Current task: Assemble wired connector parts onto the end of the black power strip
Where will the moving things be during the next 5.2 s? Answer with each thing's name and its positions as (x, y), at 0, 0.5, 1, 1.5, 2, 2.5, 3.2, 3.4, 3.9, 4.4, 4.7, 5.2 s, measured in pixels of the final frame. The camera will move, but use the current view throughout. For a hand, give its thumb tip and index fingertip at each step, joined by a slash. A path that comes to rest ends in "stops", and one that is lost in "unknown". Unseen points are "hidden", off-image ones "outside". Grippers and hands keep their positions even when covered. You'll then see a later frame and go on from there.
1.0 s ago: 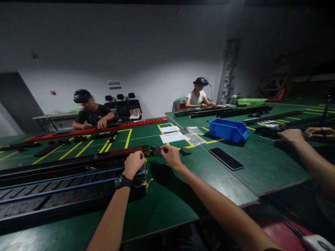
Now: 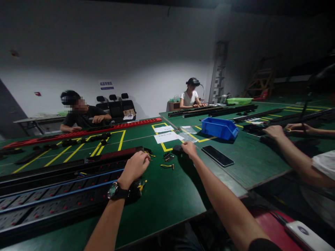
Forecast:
small black connector block: (177, 149) (177, 150) (171, 150) (165, 149) (158, 148) stops
short yellow-green wire: hidden hidden hidden (151, 155) (145, 157) (161, 155) (177, 154) (175, 156) hidden hidden hidden (177, 159)
left hand: (147, 159)/(149, 161) (165, 174)/(166, 175) (136, 159)/(137, 160) stops
right hand: (183, 145)/(182, 146) (183, 147)/(184, 146) (149, 152)/(150, 150) (158, 149)/(157, 151) (146, 157)/(149, 161) (162, 156)/(165, 161) (179, 156)/(180, 158) (176, 156)/(179, 159) (167, 159)/(166, 159) (166, 160)/(166, 161) (165, 161)/(163, 160) (151, 167)/(151, 165)

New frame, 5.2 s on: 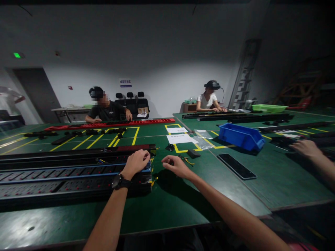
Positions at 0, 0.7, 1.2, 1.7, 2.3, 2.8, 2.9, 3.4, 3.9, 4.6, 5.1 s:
black switch module: (181, 159) (181, 159) (181, 159) (181, 159) (181, 159) (181, 159) (181, 159) (181, 159) (181, 159) (180, 156) (183, 146)
left hand: (150, 156)/(150, 158) (158, 170)/(157, 172) (152, 174)/(152, 175) (150, 178)/(150, 180) (153, 178)/(153, 181) (156, 178)/(155, 178) (157, 178)/(155, 178) (156, 181)/(151, 182) (154, 179)/(153, 181) stops
right hand: (163, 164)/(163, 163) (158, 169)/(160, 167) (158, 179)/(157, 178) (158, 179)/(156, 180) (158, 179)/(156, 179) (156, 178)/(157, 178) (157, 178)/(157, 178) (158, 179)/(156, 179) (158, 178)/(156, 179) (181, 155)/(176, 152) (178, 149)/(178, 144)

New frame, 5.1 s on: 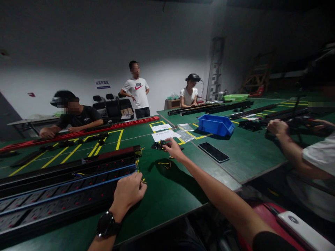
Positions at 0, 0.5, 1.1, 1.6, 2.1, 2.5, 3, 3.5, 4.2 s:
black switch module: (166, 144) (162, 151) (161, 147) (154, 162) (149, 175) (149, 178) (144, 180) (143, 180) (141, 181)
right hand: (163, 147)/(162, 142) (162, 152)/(164, 152) (162, 149)/(166, 152) (155, 159)/(159, 163) (153, 177)/(153, 175) (150, 185)/(150, 182) (146, 181)/(146, 180) (146, 182)/(142, 178) (148, 178)/(144, 172)

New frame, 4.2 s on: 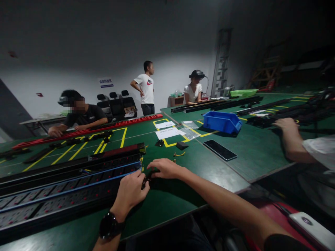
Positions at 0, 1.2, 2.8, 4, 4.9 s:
right hand: (153, 175)/(149, 169) (174, 148)/(175, 150) unknown

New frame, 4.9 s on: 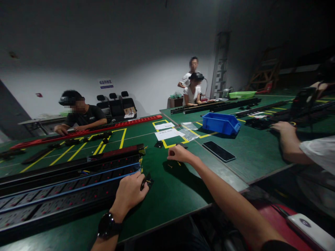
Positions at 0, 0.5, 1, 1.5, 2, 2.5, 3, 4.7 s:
right hand: (168, 158)/(170, 157) (170, 166)/(169, 164) (175, 151)/(173, 151) (180, 142)/(183, 142) (178, 147)/(178, 144) (177, 147)/(177, 144) (186, 141)/(188, 141) unknown

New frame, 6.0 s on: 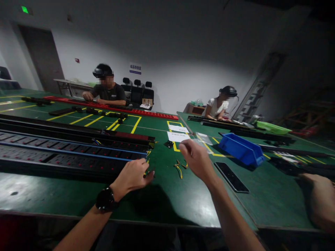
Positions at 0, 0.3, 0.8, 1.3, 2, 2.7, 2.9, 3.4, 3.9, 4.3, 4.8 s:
short yellow-green wire: (178, 170) (178, 168) (172, 164) (157, 158) (157, 154) (157, 151) (157, 152) (157, 154) (158, 153) (151, 152) (152, 154)
left hand: (152, 171)/(146, 173) (158, 153)/(150, 158) (155, 155)/(153, 157) (154, 157)/(157, 156) (154, 157)/(154, 154) (151, 154)/(151, 154) (153, 154)/(153, 155) (152, 156)/(156, 153) (156, 154)/(155, 154) (147, 151)/(145, 152) (149, 155)/(147, 155)

